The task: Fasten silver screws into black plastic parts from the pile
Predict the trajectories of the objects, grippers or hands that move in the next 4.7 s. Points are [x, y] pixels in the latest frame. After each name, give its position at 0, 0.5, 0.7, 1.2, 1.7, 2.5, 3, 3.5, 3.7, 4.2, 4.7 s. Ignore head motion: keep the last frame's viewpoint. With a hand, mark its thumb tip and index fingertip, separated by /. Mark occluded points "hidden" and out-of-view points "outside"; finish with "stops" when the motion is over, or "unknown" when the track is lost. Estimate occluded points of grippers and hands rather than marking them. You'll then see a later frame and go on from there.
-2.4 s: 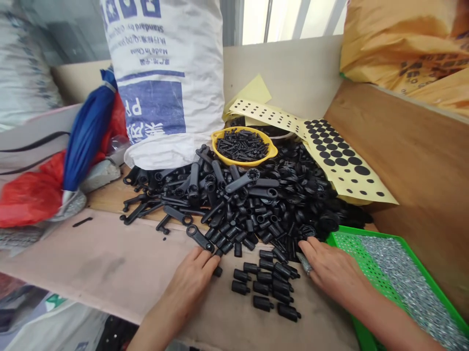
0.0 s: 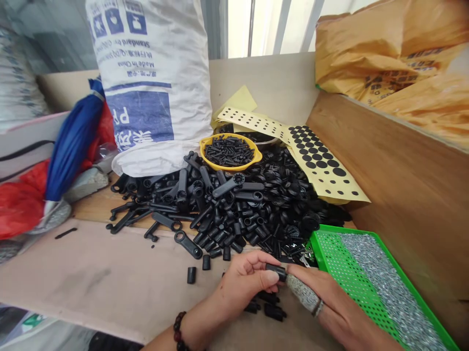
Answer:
black plastic cylinder: [276, 272] [277, 277] [278, 278] [278, 280] [279, 283] [278, 279] [283, 282] [282, 283] [283, 283] [291, 282] hidden
left hand: [285, 276]/[283, 270] [282, 282]/[287, 279] [281, 282]/[287, 277] [280, 287]/[288, 282] [284, 291]/[289, 285] [290, 288]/[287, 279] [286, 287]/[293, 285] [290, 291]/[291, 283] [286, 289]/[291, 285] [298, 289]/[307, 282] [301, 312]/[294, 310]
right hand: [292, 284]/[290, 299] [300, 302]/[287, 300] [297, 296]/[282, 298] [300, 305]/[278, 291] [296, 293]/[290, 311] [296, 296]/[293, 313] [294, 291]/[306, 314] [304, 310]/[290, 315] [298, 295]/[281, 301] [307, 296]/[292, 301] [351, 301]/[317, 281]

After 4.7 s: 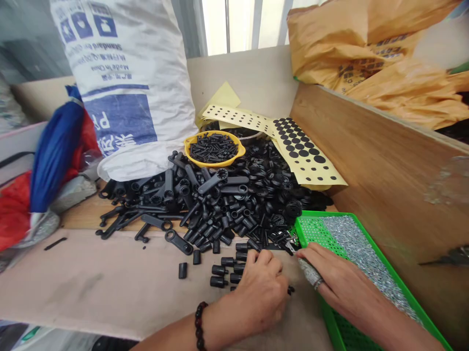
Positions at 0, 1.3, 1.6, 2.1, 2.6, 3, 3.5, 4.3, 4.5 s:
black plastic cylinder: [183, 270] [183, 270] [183, 270] [202, 277] [249, 280] [257, 275] [258, 264] [266, 258] [271, 258]
thin black plastic pin: hidden [274, 255] [271, 267] [263, 276] [263, 281] hidden hidden hidden hidden
left hand: [285, 295]/[279, 294] [271, 258]/[270, 258] [242, 272]/[244, 266] [202, 284]/[208, 271] [254, 286]/[263, 277] [255, 282]/[265, 272] [260, 274]/[270, 260] [270, 258]/[276, 252] [274, 262]/[281, 257]
right hand: [329, 279]/[299, 265] [289, 265]/[276, 267] [284, 279]/[275, 281] [276, 287]/[273, 299] [279, 291]/[271, 300] [264, 287]/[255, 288] [270, 272]/[262, 276] [281, 265]/[268, 271] [289, 268]/[277, 272]

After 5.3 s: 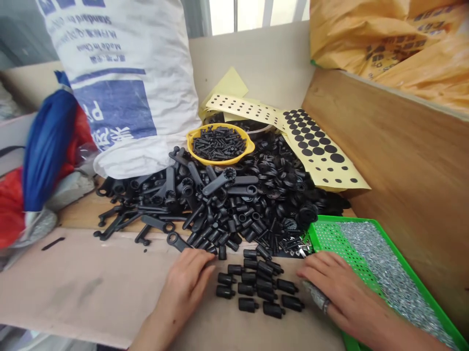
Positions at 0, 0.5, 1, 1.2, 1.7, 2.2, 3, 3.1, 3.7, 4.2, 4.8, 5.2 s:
black plastic cylinder: [199, 265] [199, 265] [199, 265] [199, 265] [215, 269] [237, 274] [274, 295] [274, 295] [281, 290] [285, 286] [219, 272] [210, 281]
thin black plastic pin: hidden hidden [287, 274] [287, 285] [278, 292] [275, 292] hidden hidden hidden hidden hidden hidden
left hand: [209, 264]/[216, 260] [234, 266]/[242, 267] [280, 277]/[286, 288] [277, 288]/[282, 300] [201, 274]/[205, 275] [239, 267]/[239, 259] [280, 297]/[278, 286] [282, 295]/[279, 285] [282, 292]/[283, 287] [278, 292]/[283, 288] [224, 275]/[229, 267] [209, 283]/[218, 280]
right hand: [329, 297]/[298, 282] [316, 253]/[299, 251] [323, 294]/[287, 278] [311, 298]/[285, 287] [304, 308]/[284, 304] [296, 306]/[281, 306] [299, 297]/[282, 302] [298, 302]/[282, 307] [302, 300]/[283, 302] [295, 293]/[280, 287] [308, 280]/[285, 271] [308, 266]/[290, 260]

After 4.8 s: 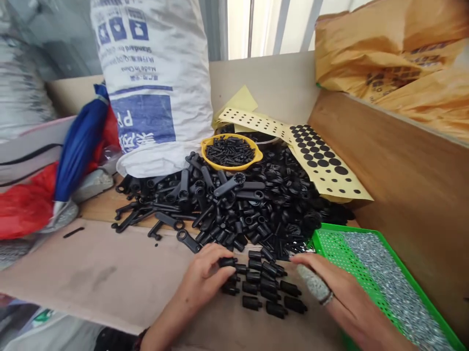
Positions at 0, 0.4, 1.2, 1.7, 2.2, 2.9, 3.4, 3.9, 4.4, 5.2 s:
black plastic cylinder: [228, 263] [218, 274] stops
black plastic cylinder: hidden hidden hidden hidden hidden [267, 274] [275, 264] [282, 277] [297, 295] [286, 296]
left hand: [232, 268]/[237, 262] [216, 277]/[225, 275] [293, 269]/[303, 271] [294, 277]/[301, 271] [214, 260]/[223, 262] [279, 279]/[286, 278] unknown
right hand: [311, 278]/[289, 268] [313, 270]/[295, 263] [322, 276]/[310, 274] [314, 286]/[300, 286] [304, 281]/[294, 281] [300, 285]/[284, 285] [300, 285]/[297, 281] [306, 301]/[300, 299] [314, 300]/[313, 318] [303, 312]/[296, 322]

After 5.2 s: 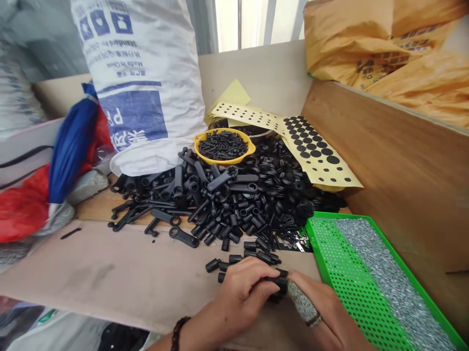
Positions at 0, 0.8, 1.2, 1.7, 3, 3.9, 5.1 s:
black plastic cylinder: [278, 283] [287, 268] [287, 268] [287, 268] hidden hidden hidden
black plastic cylinder: hidden hidden hidden hidden [264, 239] [280, 265] [280, 272]
left hand: [277, 285]/[283, 281] [217, 246]/[225, 244] [219, 252]/[228, 254] [219, 246]/[225, 249] [279, 250]/[266, 238] [284, 271]/[296, 259] [285, 277]/[295, 267]
right hand: [292, 295]/[286, 305] [319, 282]/[295, 270] [310, 263]/[289, 256] [298, 249]/[287, 251] [294, 256]/[285, 268] unknown

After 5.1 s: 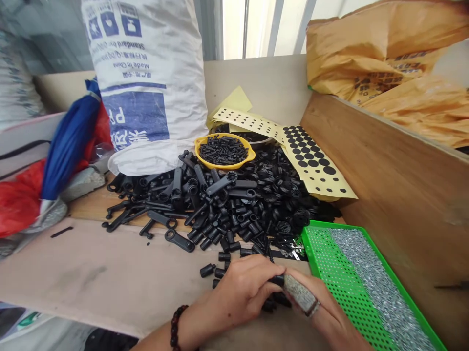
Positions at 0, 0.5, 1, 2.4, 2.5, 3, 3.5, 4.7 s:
black plastic cylinder: [278, 281] [272, 278] [273, 285] [266, 287] [265, 287] [259, 292] [252, 287] hidden
left hand: [282, 286]/[292, 277] [273, 277]/[277, 275] [278, 286]/[287, 284] [268, 289]/[272, 284] [268, 289]/[272, 284] [261, 295]/[265, 291] [252, 289]/[257, 285] [221, 261]/[223, 261]
right hand: [283, 285]/[282, 301] [290, 294]/[284, 307] [280, 281]/[278, 304] [285, 305]/[268, 296] [285, 307]/[269, 298] [277, 308]/[261, 299] [271, 302]/[254, 290] [286, 259]/[282, 260]

